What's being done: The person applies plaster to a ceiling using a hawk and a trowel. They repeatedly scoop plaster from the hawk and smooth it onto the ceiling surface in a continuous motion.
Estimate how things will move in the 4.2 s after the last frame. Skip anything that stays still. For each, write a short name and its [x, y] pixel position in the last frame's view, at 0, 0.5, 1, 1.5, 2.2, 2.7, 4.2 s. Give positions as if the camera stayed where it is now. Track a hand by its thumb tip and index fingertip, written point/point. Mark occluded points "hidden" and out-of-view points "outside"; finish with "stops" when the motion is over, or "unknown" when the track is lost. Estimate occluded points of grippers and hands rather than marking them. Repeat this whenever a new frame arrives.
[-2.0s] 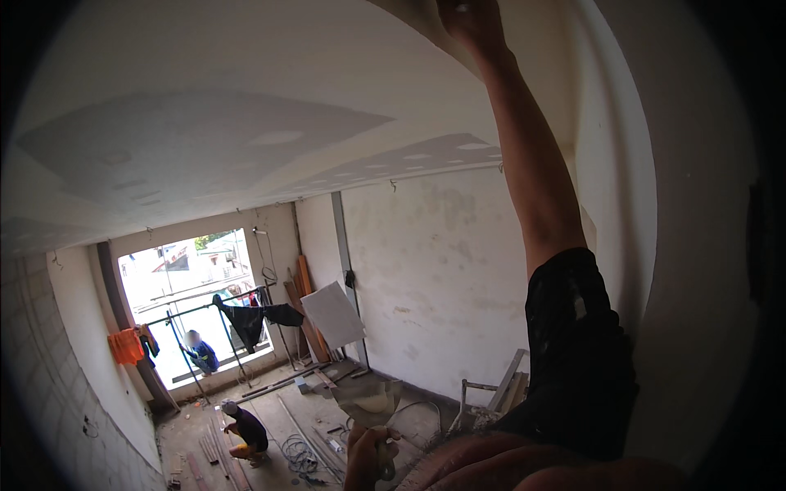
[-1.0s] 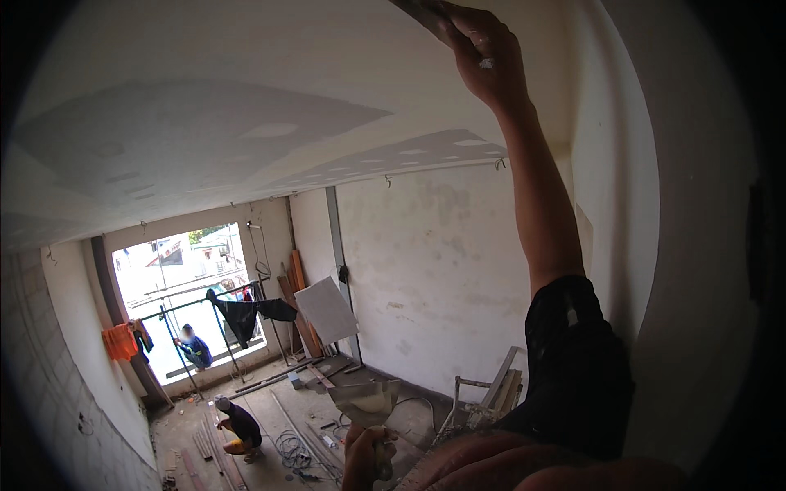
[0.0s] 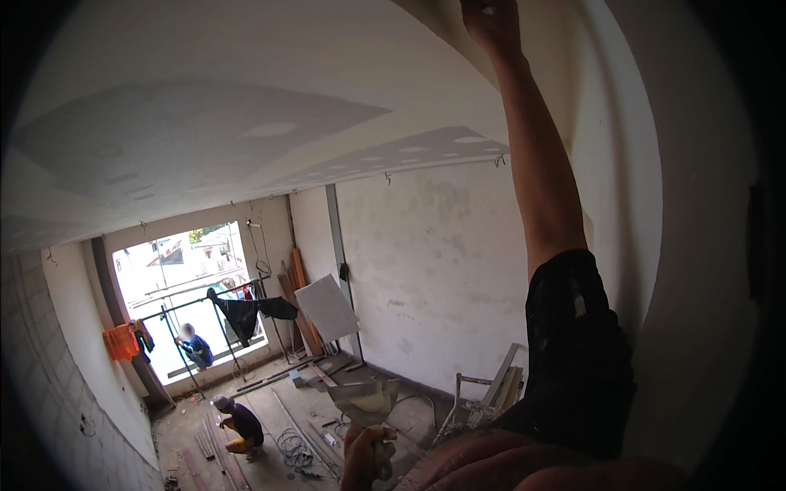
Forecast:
putty knife with yellow-black handle: [366, 405] [367, 405] [366, 406] [368, 403] [367, 403] [368, 405] [339, 384]
rectangular steel plastering blade: [435, 15] [439, 16] [437, 17] [424, 4] outside outside [406, 243]
left hand: [381, 434]/[380, 414] [379, 432]/[379, 413] [379, 433]/[380, 413] [377, 424]/[389, 432] [377, 424]/[391, 432] [377, 426]/[391, 434] [338, 420]/[343, 387]
right hand: outside outside [459, 20]/[451, 3] outside outside outside [418, 256]/[416, 246]

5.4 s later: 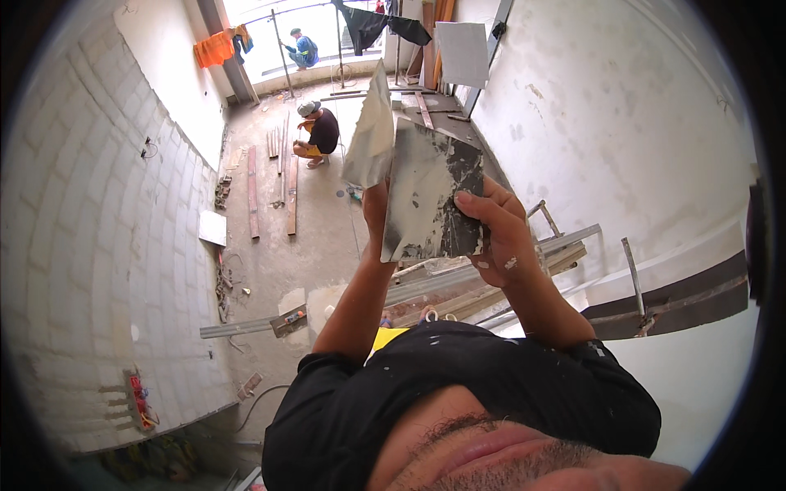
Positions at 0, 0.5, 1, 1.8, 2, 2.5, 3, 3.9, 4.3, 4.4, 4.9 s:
putty knife with yellow-black handle: [370, 145] [429, 147] [446, 195] [455, 212] [454, 212] [445, 205] [450, 216] [443, 218] hidden hidden hidden
rectangular steel plastering blade: [432, 194] [490, 194] hidden hidden hidden hidden hidden hidden hidden hidden hidden
left hand: [392, 169]/[402, 149] [413, 176]/[420, 133] [453, 238]/[452, 203] [462, 260]/[460, 211] [460, 258]/[457, 212] [453, 257]/[450, 211] [456, 266]/[457, 218] [452, 269]/[450, 222] unknown
right hand: [464, 194]/[445, 179] [521, 196]/[501, 163] unknown

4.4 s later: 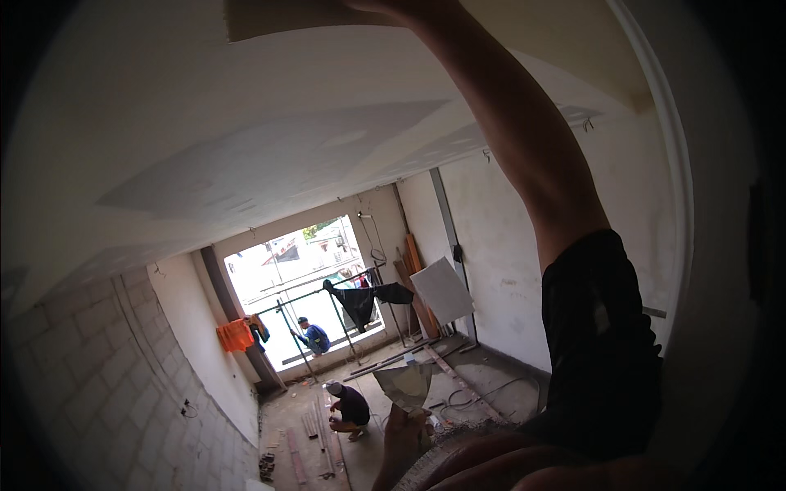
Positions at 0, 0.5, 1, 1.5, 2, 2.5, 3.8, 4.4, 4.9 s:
putty knife with yellow-black handle: hidden hidden hidden [410, 389] hidden hidden [421, 386] [421, 386] [427, 383]
rectangular steel plastering blade: [298, 14] [291, 16] [289, 14] [291, 15] [284, 21] [292, 19] [272, 21] [277, 31] hidden
right hand: outside outside outside outside outside outside [313, 7]/[294, 8] [327, 31]/[303, 25] outside

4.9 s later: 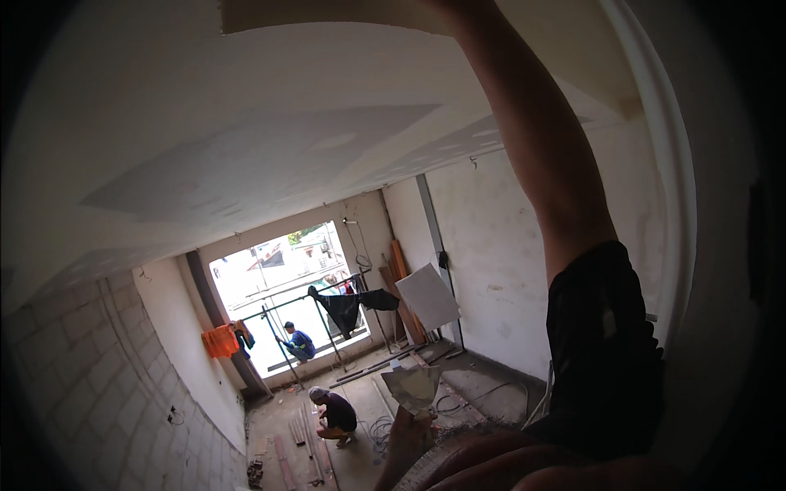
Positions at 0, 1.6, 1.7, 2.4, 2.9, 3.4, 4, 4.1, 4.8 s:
rectangular steel plastering blade: hidden [267, 20] [277, 14] hidden hidden hidden [361, 16] [350, 16] hidden

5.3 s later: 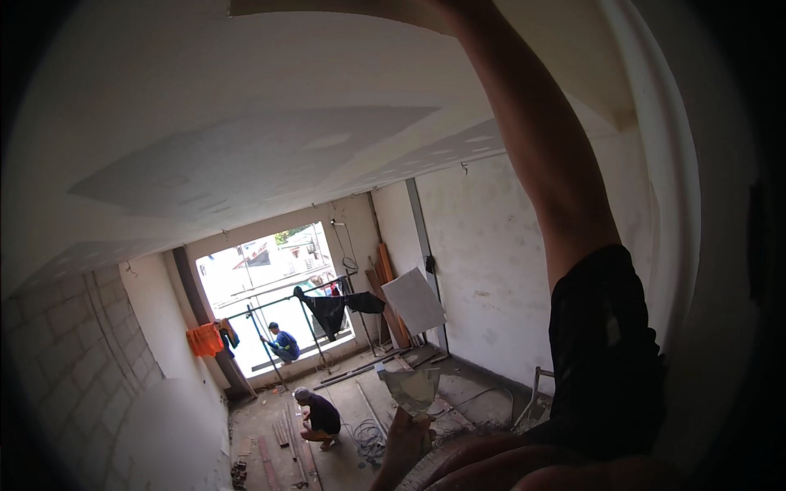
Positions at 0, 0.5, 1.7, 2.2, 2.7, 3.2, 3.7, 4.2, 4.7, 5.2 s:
putty knife with yellow-black handle: [414, 394] [416, 394] [399, 379] [406, 383] [371, 368] [372, 347] [402, 387] [396, 388] stops
rectangular steel plastering blade: hidden [312, 6] [434, 288] [433, 358] [451, 330] [401, 353] [542, 72] [482, 30] [434, 5] [413, 11]
left hand: [427, 421]/[420, 400] [429, 421]/[421, 399] [382, 397]/[398, 376] [396, 401]/[402, 375] [390, 384]/[382, 373] [375, 367]/[368, 342] [418, 408]/[406, 387] [413, 412]/[401, 388] stops
right hand: outside outside [440, 308]/[433, 295] [446, 360]/[426, 351] [459, 341]/[455, 335] [417, 350]/[406, 343] [553, 101]/[552, 82] outside outside outside

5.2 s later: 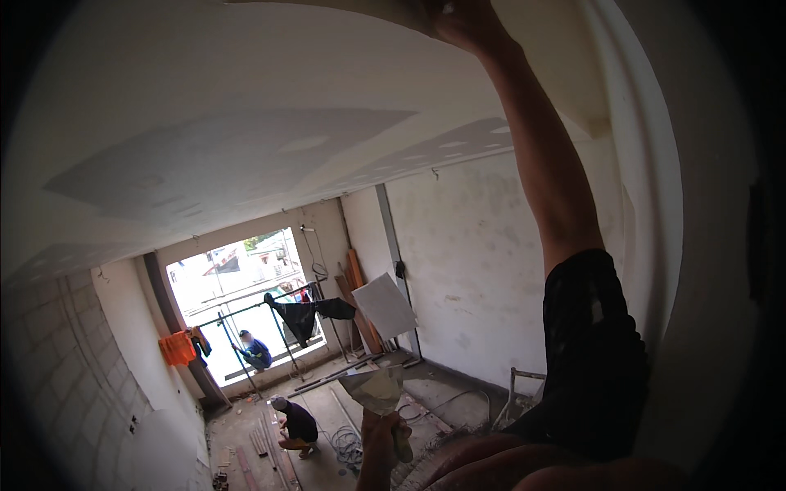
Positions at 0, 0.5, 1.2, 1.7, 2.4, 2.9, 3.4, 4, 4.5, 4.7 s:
rectangular steel plastering blade: [403, 14] [419, 19] [403, 9] [391, 11] [387, 14] [461, 9] [443, 15] [430, 19] [425, 22] [424, 23]
right hand: outside [464, 25]/outside outside outside [422, 28]/[393, 1] [465, 23]/outside outside outside [445, 3]/outside [452, 27]/[430, 7]

